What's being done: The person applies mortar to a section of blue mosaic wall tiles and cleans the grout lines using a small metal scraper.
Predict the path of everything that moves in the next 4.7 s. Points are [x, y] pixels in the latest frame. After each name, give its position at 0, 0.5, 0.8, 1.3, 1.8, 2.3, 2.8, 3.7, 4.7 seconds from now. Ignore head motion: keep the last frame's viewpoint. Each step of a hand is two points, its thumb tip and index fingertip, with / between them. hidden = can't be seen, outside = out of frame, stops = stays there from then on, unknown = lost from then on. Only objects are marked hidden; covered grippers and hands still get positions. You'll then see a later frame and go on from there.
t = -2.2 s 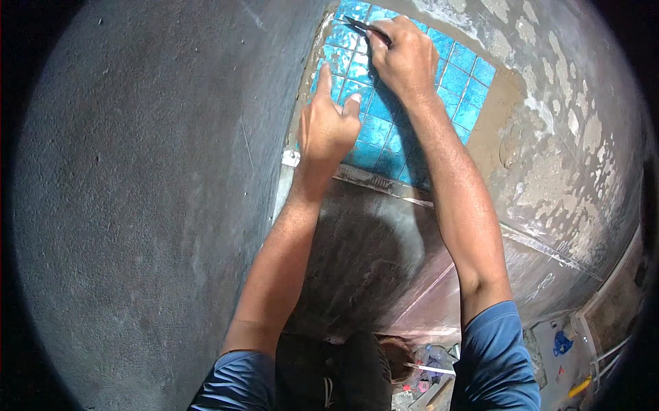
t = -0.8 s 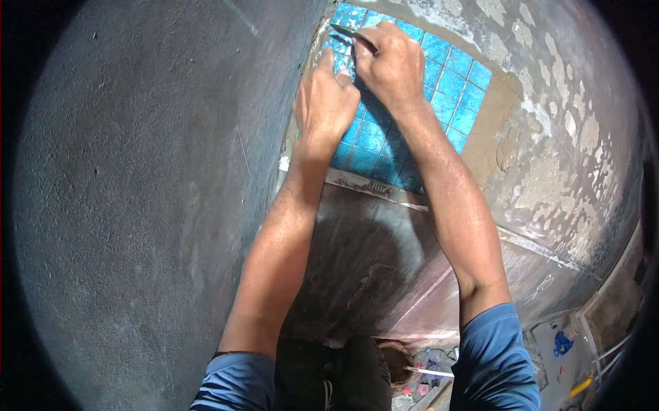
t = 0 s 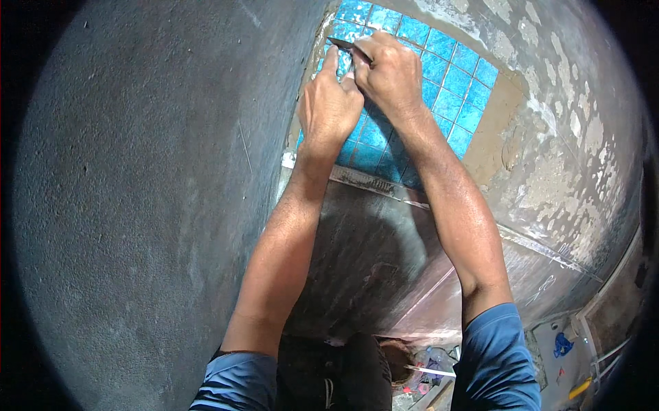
small metal scraper blade: [349, 47] [355, 49] [354, 48] [344, 73] [339, 79] [341, 78] [341, 77] [347, 91] [335, 106]
left hand: [350, 77]/[329, 50] [348, 85]/[324, 61] [342, 96]/[320, 75] [339, 102]/[318, 81] [333, 106]/[319, 81] [335, 110]/[318, 85] [336, 113]/[318, 90] [336, 127]/[315, 105] [337, 131]/[316, 103]
right hand: [357, 52]/[358, 51] [364, 54]/[364, 51] [365, 52]/[363, 51] [352, 78]/[350, 72] [347, 89]/[348, 87] [350, 86]/[351, 85] [350, 84]/[352, 86] [350, 93]/[352, 97] [341, 116]/[347, 113]

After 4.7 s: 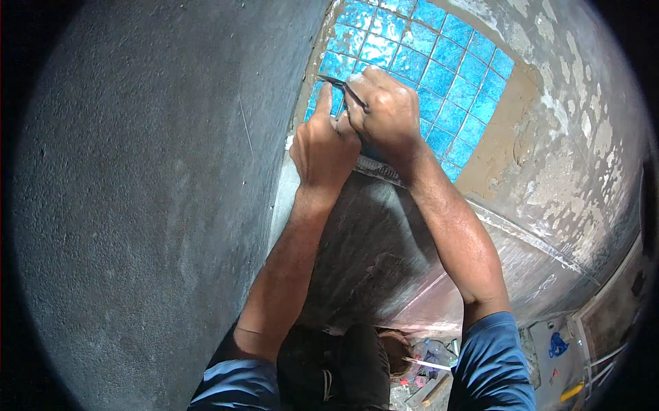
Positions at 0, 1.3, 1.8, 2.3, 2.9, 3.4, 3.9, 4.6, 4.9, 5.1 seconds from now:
small metal scraper blade: [345, 87] [358, 60] [358, 60] [359, 59] [359, 59] [360, 58] [364, 62] [403, 153] [400, 223] [376, 271]
left hand: [346, 114]/[324, 85] [344, 111]/[325, 82] [349, 110]/[326, 82] [352, 109]/[330, 76] [348, 103]/[328, 75] [347, 90]/[329, 64] [356, 110]/[330, 77] [348, 133]/[313, 101] [338, 130]/[310, 102] [328, 131]/[311, 107]
right hand: [351, 98]/[358, 95] [362, 65]/[363, 60] [363, 68]/[367, 70] [366, 67]/[368, 69] [366, 68]/[369, 69] [365, 70]/[368, 71] [369, 68]/[370, 68] [396, 157]/[402, 153] [385, 214]/[394, 210] [363, 262]/[369, 262]

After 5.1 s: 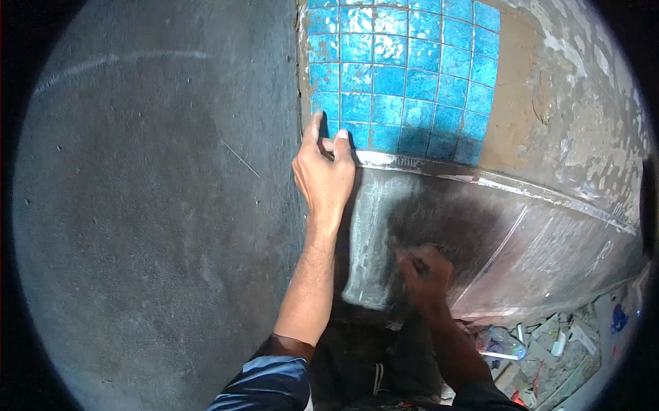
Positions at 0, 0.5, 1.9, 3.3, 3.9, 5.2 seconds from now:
small metal scraper blade: [416, 263] hidden [353, 122] [344, 126] [347, 94] [411, 300]
left hand: [339, 135]/[318, 117] [347, 156]/[336, 138] [350, 149]/[333, 130] [346, 144]/[328, 126] [343, 133]/[324, 113] [337, 154]/[346, 149]
right hand: [402, 256]/[408, 255] [404, 336]/[408, 341] [359, 122]/[358, 122] [358, 128]/[357, 126] [353, 96]/[353, 94] [407, 314]/[411, 317]

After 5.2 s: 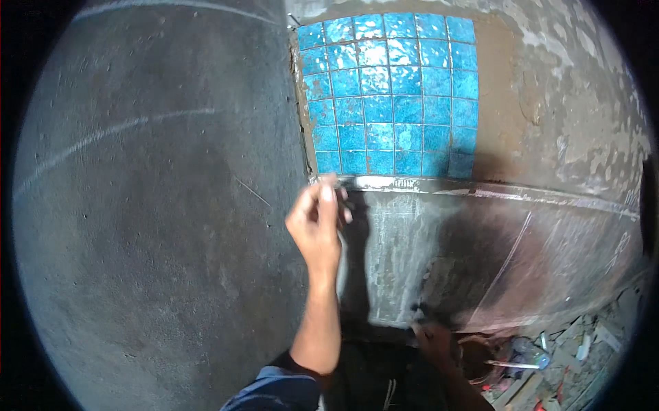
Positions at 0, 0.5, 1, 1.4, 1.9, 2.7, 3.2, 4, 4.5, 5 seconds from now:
small metal scraper blade: [420, 316] hidden hidden hidden [413, 204] [366, 117] [353, 130] [345, 131] [355, 129] [353, 128]
left hand: [324, 187]/[334, 180] [367, 356]/[363, 350] [383, 368]/[377, 362] [376, 366]/[374, 362] [378, 367]/[374, 365] [380, 368]/[377, 366] [383, 368]/[378, 365] [385, 358]/[382, 358] [363, 197]/[362, 187] [321, 152]/[321, 136]
right hand: [417, 330]/[421, 332] [423, 355]/[425, 355] [425, 358]/[428, 359] [424, 355]/[428, 354] [400, 210]/[394, 203] [370, 120]/[368, 115] [358, 128]/[360, 126] [352, 131]/[358, 136] [361, 130]/[364, 134] [358, 130]/[363, 134]

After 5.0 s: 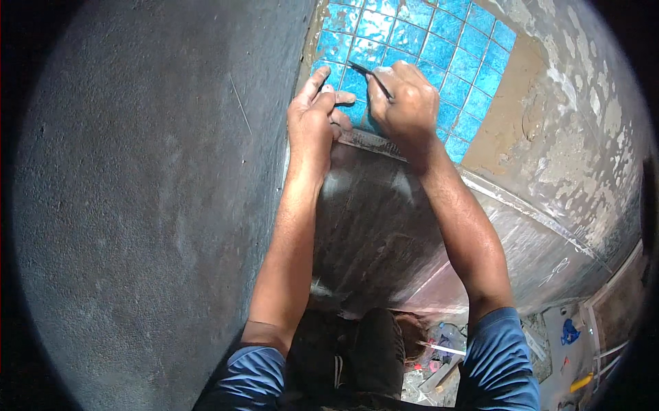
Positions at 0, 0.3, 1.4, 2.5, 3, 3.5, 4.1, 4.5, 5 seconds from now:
left hand: [329, 88]/[327, 73] [328, 81]/[330, 68] [349, 83]/[355, 78] unknown
right hand: [378, 79]/[381, 85] [377, 80]/[381, 85] [376, 79]/[380, 86] [406, 242]/[424, 235] [463, 372]/[469, 381] [423, 385]/[432, 390] [387, 345]/[402, 333] [369, 337]/[391, 324] [374, 336]/[398, 325]

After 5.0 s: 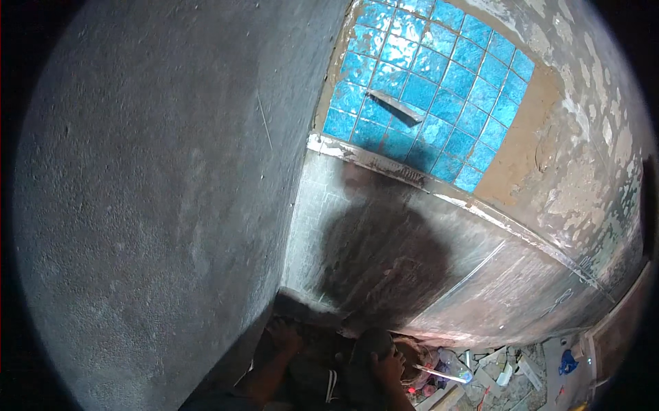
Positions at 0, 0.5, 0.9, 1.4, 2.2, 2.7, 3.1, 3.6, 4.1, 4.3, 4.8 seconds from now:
small metal scraper blade: [395, 105] [395, 105] [395, 105] [392, 99] [363, 120] [361, 123] [361, 120] [361, 118] [367, 117] [362, 120] [377, 212]
left hand: [304, 335]/[293, 324] [300, 333]/[291, 325] [301, 336]/[291, 327] [300, 334]/[289, 323] [302, 333]/[291, 322] [300, 334]/[291, 320] [299, 331]/[292, 324] [303, 334]/[292, 327] [299, 335]/[291, 323] [299, 335]/[292, 323] [310, 313]/[304, 308]
right hand: [371, 356]/[396, 347] [373, 357]/[397, 348] [375, 346]/[390, 332] [403, 114]/[408, 82] [365, 122]/[365, 118] [366, 125]/[370, 131] [363, 121]/[367, 125] [368, 122]/[372, 131] [368, 134]/[372, 138] [359, 135]/[364, 140] [363, 205]/[371, 212]

